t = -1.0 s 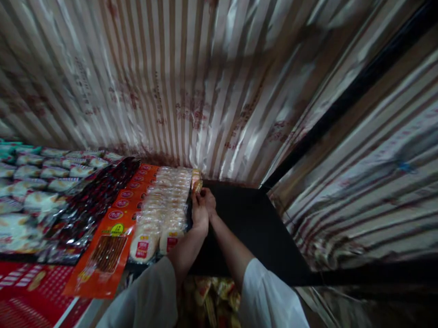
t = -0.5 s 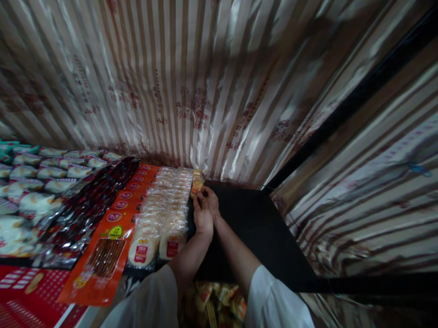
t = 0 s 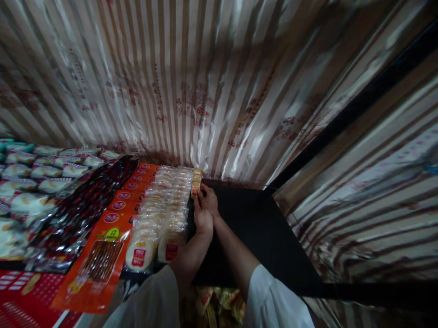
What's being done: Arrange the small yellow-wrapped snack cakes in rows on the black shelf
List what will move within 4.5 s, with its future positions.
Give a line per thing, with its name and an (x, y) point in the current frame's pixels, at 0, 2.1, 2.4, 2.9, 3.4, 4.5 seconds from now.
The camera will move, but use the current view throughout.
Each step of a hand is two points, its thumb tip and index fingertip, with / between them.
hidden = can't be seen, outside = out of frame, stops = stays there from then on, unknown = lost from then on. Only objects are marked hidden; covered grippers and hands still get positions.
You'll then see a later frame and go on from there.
small yellow-wrapped snack cake: hidden outside outside (217, 260) (201, 201) (195, 193)
left hand: (203, 200)/(199, 194) outside outside (205, 262)/(203, 237) (208, 222)/(203, 209) (200, 206)/(198, 198)
right hand: (199, 193)/(198, 186) outside outside (213, 262)/(212, 250) (202, 206)/(200, 203) (199, 198)/(199, 192)

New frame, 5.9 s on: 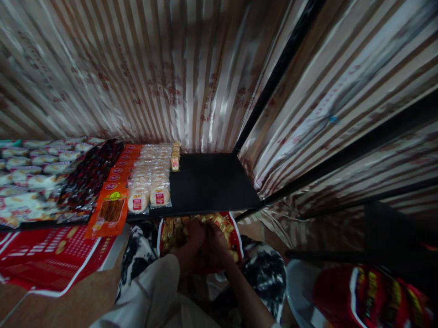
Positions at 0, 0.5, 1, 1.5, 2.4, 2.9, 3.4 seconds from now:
small yellow-wrapped snack cake: hidden hidden (197, 220) (193, 197) (177, 169) stops
left hand: (201, 224)/(204, 222) (193, 224)/(197, 228) (190, 219)/(194, 218) (186, 193)/(186, 188) (179, 175)/(178, 172) (178, 175)/(176, 172) (180, 177)/(180, 173)
right hand: (208, 228)/(203, 224) (208, 228)/(203, 219) (199, 227)/(198, 218) (194, 202)/(194, 197) (178, 170)/(179, 169) (177, 170)/(179, 168) (179, 174)/(182, 168)

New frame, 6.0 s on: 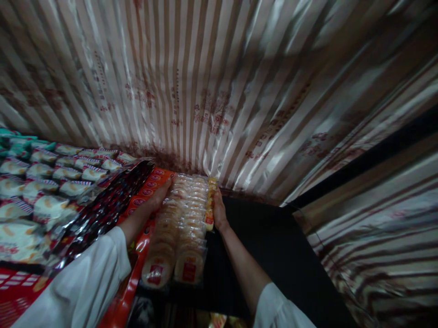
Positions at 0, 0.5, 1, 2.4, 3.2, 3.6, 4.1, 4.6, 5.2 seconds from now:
small yellow-wrapped snack cake: hidden hidden hidden hidden outside outside outside (226, 252) (210, 230)
right hand: (217, 193)/(216, 185) (240, 213)/(234, 205) (227, 280)/(213, 259) unknown

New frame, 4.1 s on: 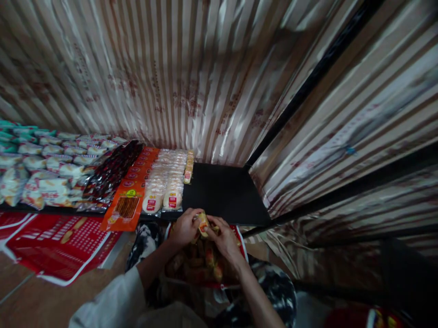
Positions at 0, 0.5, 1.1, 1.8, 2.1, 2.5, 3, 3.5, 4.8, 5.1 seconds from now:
small yellow-wrapped snack cake: (203, 224) (196, 187) (188, 180) (187, 180) (187, 180) (187, 180) (187, 180) (187, 180) (187, 180) hidden
small yellow-wrapped snack cake: hidden hidden hidden hidden hidden hidden (196, 234) (200, 225) (194, 189) (189, 184)
left hand: (199, 217)/(203, 211) (198, 201)/(196, 190) (193, 191)/(189, 184) (196, 201)/(197, 196) (203, 243)/(209, 239) (190, 259)/(195, 256) (193, 230)/(194, 233) (197, 211)/(198, 216) (197, 207)/(194, 207) (196, 201)/(193, 199)
right hand: (206, 227)/(205, 219) (198, 189)/(199, 186) (190, 181)/(191, 177) (201, 190)/(201, 187) (212, 228)/(208, 226) (203, 258)/(198, 253) (202, 248)/(200, 234) (202, 235)/(204, 220) (196, 190)/(197, 181) (191, 184)/(191, 176)

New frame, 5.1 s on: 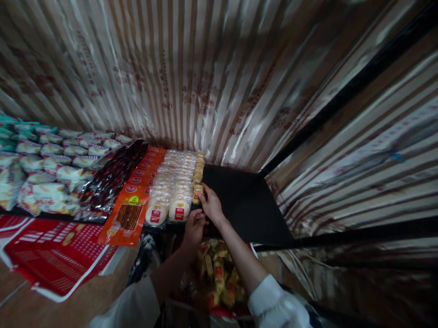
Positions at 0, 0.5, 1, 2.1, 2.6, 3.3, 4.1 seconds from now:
small yellow-wrapped snack cake: hidden hidden hidden hidden (202, 249) (200, 210) (195, 204)
left hand: (206, 215)/(202, 212) (204, 210)/(201, 205) (198, 208)/(197, 200) (203, 294)/(206, 282) (200, 265)/(201, 247) (199, 241)/(200, 223) (199, 224)/(198, 212)
right hand: (200, 194)/(200, 184) (201, 194)/(200, 185) (197, 196)/(198, 190) (213, 295)/(206, 280) (210, 275)/(206, 266) (203, 221)/(203, 213) (199, 207)/(199, 198)

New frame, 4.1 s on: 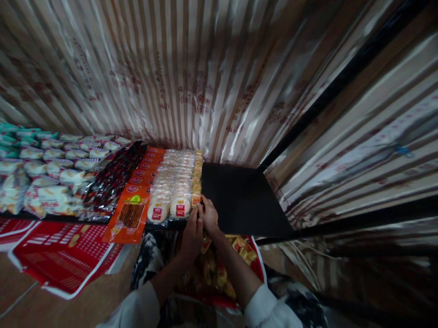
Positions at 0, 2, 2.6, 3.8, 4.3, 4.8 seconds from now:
small yellow-wrapped snack cake: hidden (215, 257) (239, 259) (211, 161) (207, 159) (206, 161)
left hand: (199, 219)/(198, 208) (211, 249)/(210, 247) (233, 260)/(230, 255) unknown
right hand: (199, 203)/(199, 194) (227, 260)/(221, 258) (238, 260)/(236, 255) (212, 165)/(212, 159) (208, 161)/(206, 158) (219, 170)/(218, 168)

